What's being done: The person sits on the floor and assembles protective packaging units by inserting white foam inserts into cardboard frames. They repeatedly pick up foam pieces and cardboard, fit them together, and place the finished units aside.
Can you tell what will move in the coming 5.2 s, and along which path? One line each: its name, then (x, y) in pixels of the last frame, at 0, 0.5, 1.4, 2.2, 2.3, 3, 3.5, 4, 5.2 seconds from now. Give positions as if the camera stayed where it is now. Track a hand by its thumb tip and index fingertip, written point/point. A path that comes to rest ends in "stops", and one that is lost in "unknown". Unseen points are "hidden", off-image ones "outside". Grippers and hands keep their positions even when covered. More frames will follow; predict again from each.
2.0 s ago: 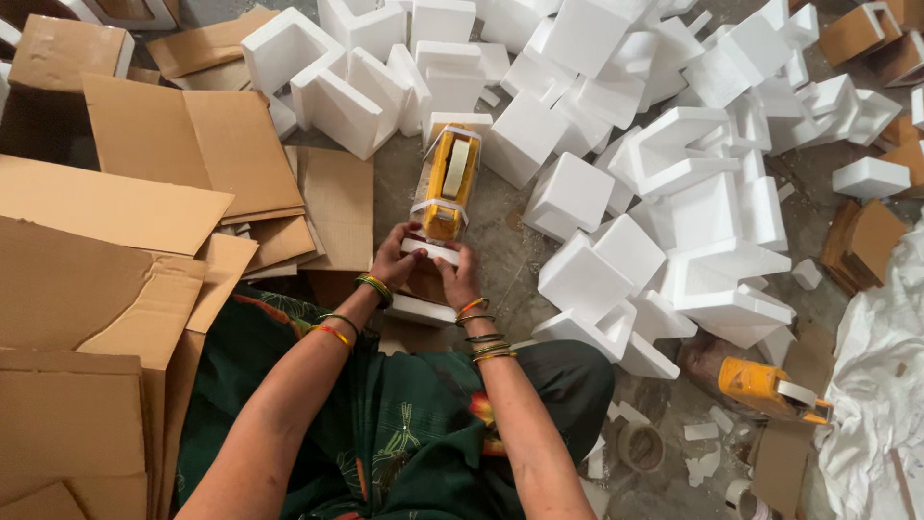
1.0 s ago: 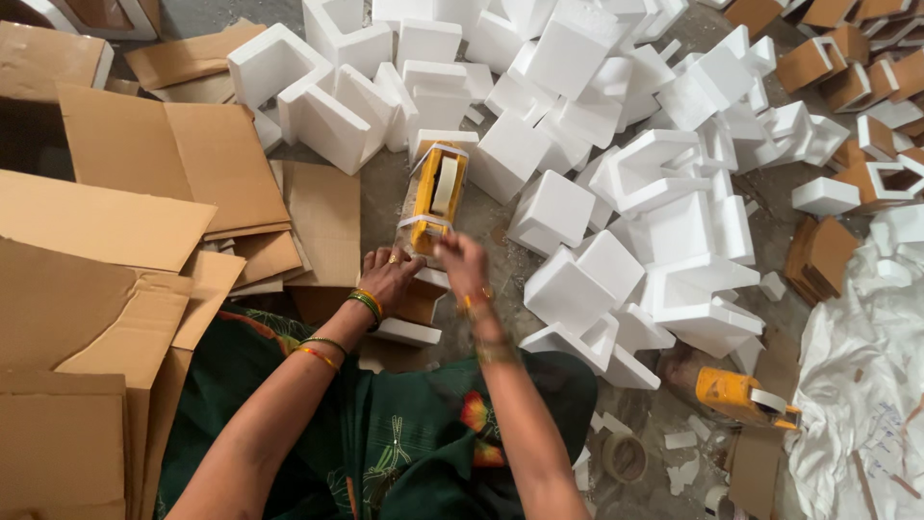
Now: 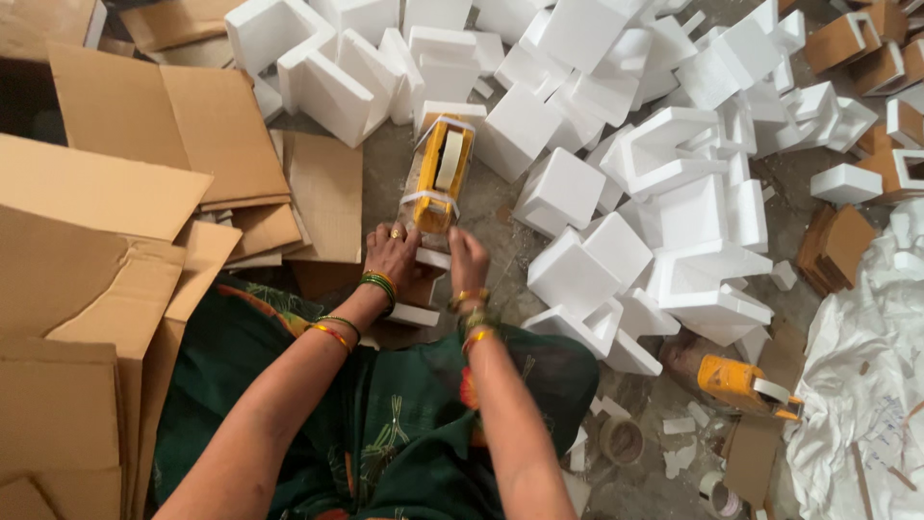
U-shaped foam unit covered in cardboard: (413, 286) (415, 289) (419, 280) (416, 280) (413, 279) (418, 287) (411, 291) (423, 240) (419, 280)
left hand: (424, 272)/(414, 235) (424, 277)/(416, 244) (406, 256)/(411, 234) (413, 268)/(410, 245) (416, 266)/(408, 230) (410, 264)/(405, 229) (395, 272)/(401, 250) (392, 227)/(382, 201) (401, 259)/(419, 233)
right hand: (454, 238)/(452, 236) (434, 272)/(444, 272) (463, 249)/(455, 238) (413, 267)/(413, 268) (411, 267)/(417, 270) (419, 236)/(431, 231) (405, 268)/(411, 247) (438, 274)/(479, 237) (435, 271)/(450, 246)

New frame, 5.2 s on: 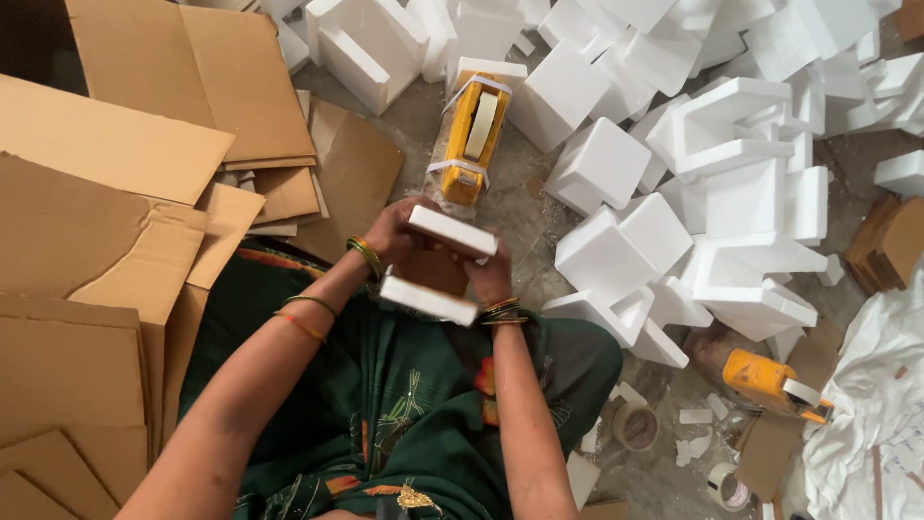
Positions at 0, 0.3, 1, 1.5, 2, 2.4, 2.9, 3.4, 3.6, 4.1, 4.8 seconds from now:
U-shaped foam unit covered in cardboard: (437, 266) (433, 265) (429, 262) (435, 271) (430, 266) (435, 266) (432, 272) (433, 275) (437, 276) (453, 278) (442, 270)
left hand: (420, 244)/(440, 217) (432, 247)/(431, 224) (432, 215)/(433, 213) (429, 239)/(443, 227) (421, 240)/(438, 224) (447, 249)/(428, 215) (454, 262)/(441, 223) (433, 254)/(431, 228) (441, 251)/(435, 226) (431, 249)/(444, 233) (428, 243)/(438, 226)
right hand: (454, 258)/(471, 233) (454, 252)/(470, 222) (445, 244)/(445, 220) (478, 214)/(493, 191) (460, 258)/(458, 251) (447, 258)/(447, 257) (453, 219)/(454, 224) (478, 244)/(485, 229) (460, 262)/(454, 235) (484, 178)/(483, 178) (454, 246)/(454, 245)

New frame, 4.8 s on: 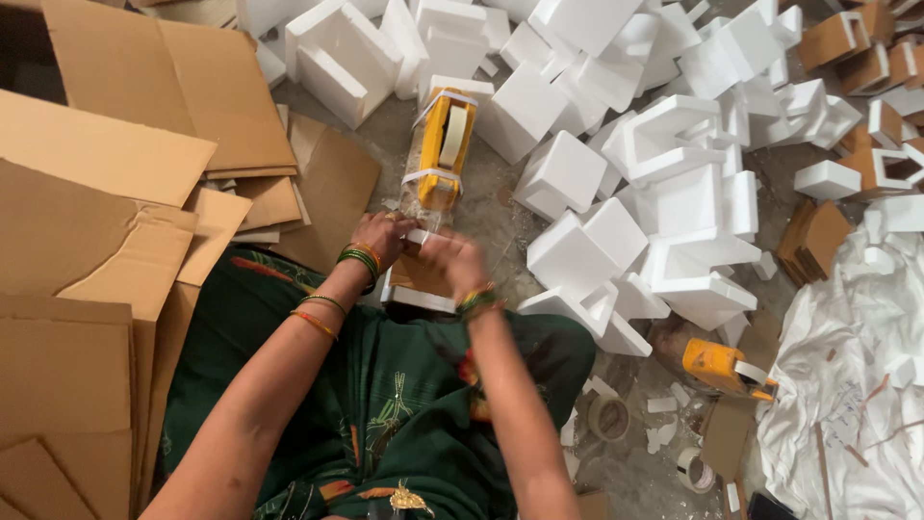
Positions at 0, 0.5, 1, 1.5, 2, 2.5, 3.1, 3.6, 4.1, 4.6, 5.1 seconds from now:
U-shaped foam unit covered in cardboard: (422, 272) (429, 274) (430, 276) (429, 279) (473, 250) (432, 253) (424, 237) (421, 240) (424, 242) (420, 248) (424, 265)
left hand: (408, 245)/(418, 228) (410, 251)/(419, 230) (417, 249)/(417, 230) (421, 262)/(424, 238) (420, 212)/(398, 193) (409, 282)/(383, 216) (404, 256)/(373, 213) (403, 245)/(374, 233) (405, 251)/(397, 249) (404, 258)/(393, 234) (400, 290)/(366, 246)
right hand: (433, 247)/(433, 247) (417, 258)/(415, 256) (428, 221)/(432, 224) (432, 226)/(440, 231) (505, 237)/(519, 242) (469, 201)/(487, 206) (412, 269)/(418, 267) (395, 319)/(401, 306) (412, 277)/(415, 276) (442, 265)/(445, 268) (473, 221)/(469, 224)

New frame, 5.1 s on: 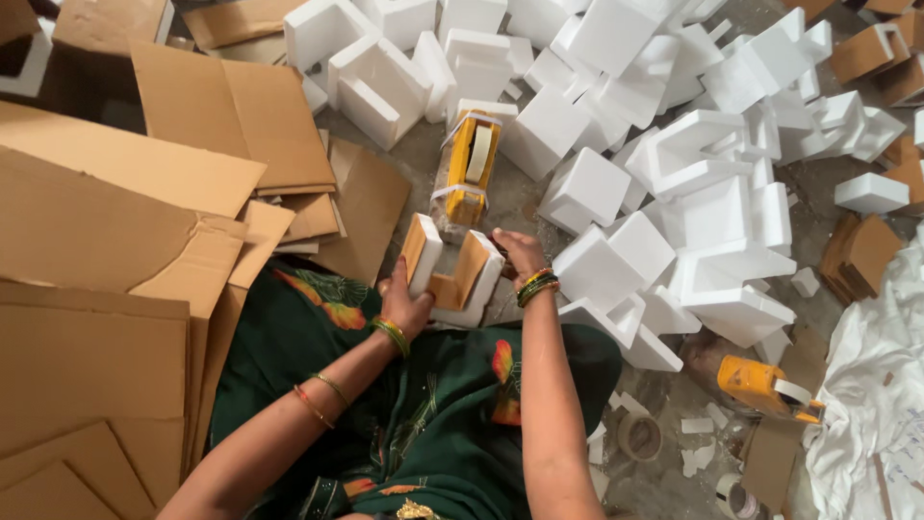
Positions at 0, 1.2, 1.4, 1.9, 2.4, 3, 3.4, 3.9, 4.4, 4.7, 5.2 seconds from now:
U-shaped foam unit covered in cardboard: (450, 272) (483, 301) (486, 307) (490, 339) (497, 449) (493, 331) hidden hidden hidden hidden hidden
brown cardboard panel: (362, 205) (362, 205) (362, 205) (362, 205) (362, 205) (362, 205) (362, 205) (362, 205) (373, 199) (343, 156) (430, 192)
left hand: (428, 294)/(396, 254) (441, 330)/(435, 267) (450, 337)/(436, 271) (445, 365)/(450, 309) (460, 415)/(476, 456) (446, 331)/(458, 295) (348, 249)/(360, 242) (387, 248)/(373, 213) (384, 259)/(387, 210) (318, 173)/(313, 159) (325, 218)/(333, 202)
right hand: (498, 230)/(494, 233) (491, 228)/(487, 237) (505, 227)/(497, 237) (475, 273)/(470, 288) (512, 395)/(509, 380) (527, 274)/(516, 276) (488, 301)/(486, 301) (484, 298)/(483, 297) (483, 301)/(485, 298) (482, 298)/(484, 293) (490, 250)/(484, 249)

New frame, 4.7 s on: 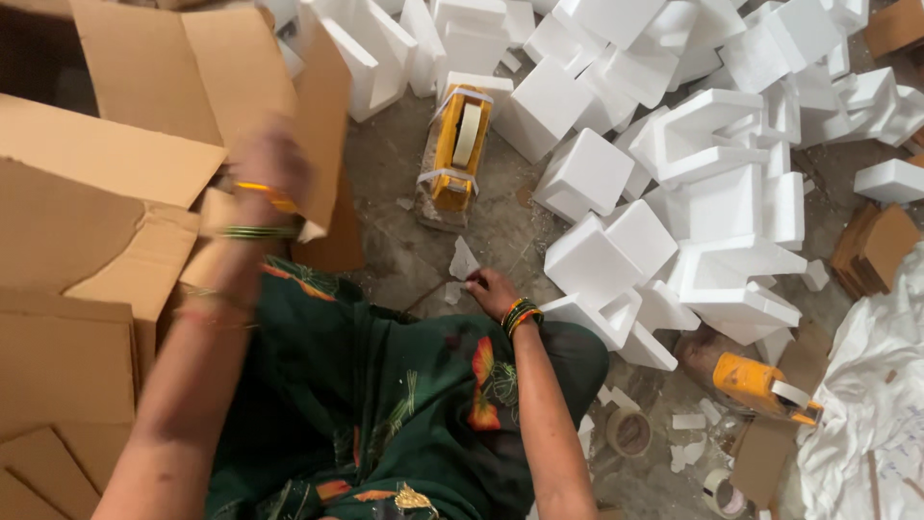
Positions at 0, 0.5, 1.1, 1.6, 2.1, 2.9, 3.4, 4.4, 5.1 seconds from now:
brown cardboard panel: (318, 130) (407, 176) (460, 251) (359, 176) (290, 149) (404, 223) (425, 242) (423, 264) (414, 249)
torn brown cardboard half: hidden (363, 158) (207, 106) stops
white U-shaped foam insert: (586, 259) (586, 259) (586, 259) (613, 261) (402, 254) hidden hidden (426, 257) (416, 246)
left hand: (288, 149)/(283, 134) (293, 201)/(302, 183) (407, 257)/(414, 228) (338, 209)/(348, 195) (272, 177)/(286, 178) (371, 212)/(375, 218) (398, 247)/(384, 241) (404, 250)/(390, 221) (404, 234)/(395, 212)
right hand: (468, 285)/(470, 278) (473, 239)/(468, 237) (502, 282)/(502, 282) (619, 275)/(639, 266) (421, 280)/(417, 260) (464, 244)/(455, 235) (443, 255)/(449, 257) (427, 254)/(437, 244) (397, 299)/(411, 261)

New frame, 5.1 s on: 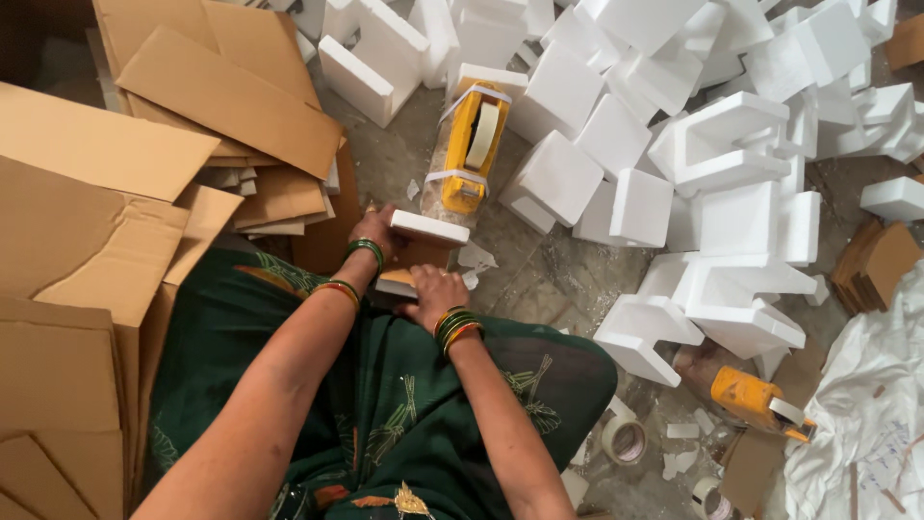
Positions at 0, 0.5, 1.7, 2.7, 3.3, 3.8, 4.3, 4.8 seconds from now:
brown cardboard panel: (419, 257) (419, 260) (395, 286) (395, 286) (395, 286) (411, 264) (755, 349) (486, 274)
white U-shaped foam insert: (422, 256) (419, 260) (384, 308) (384, 308) (384, 308) (412, 272) (720, 333) (467, 275)
long creased cardboard strip: (84, 234) (84, 234) outside (208, 120) (355, 165) (293, 100) (453, 237) (448, 257)
left hand: (405, 238)/(398, 215) (406, 254)/(395, 227) (38, 282)/outside (32, 269)/(62, 298) (255, 151)/(149, 93) (130, 168)/(129, 131) (360, 236)/(361, 228) (389, 252)/(387, 245)
right hand: (398, 308)/(414, 269) (413, 295)/(416, 289) (290, 233)/(289, 215) (288, 218)/(291, 170) (468, 277)/(468, 251) (415, 300)/(439, 254) (676, 314)/(710, 318) (426, 270)/(454, 264)

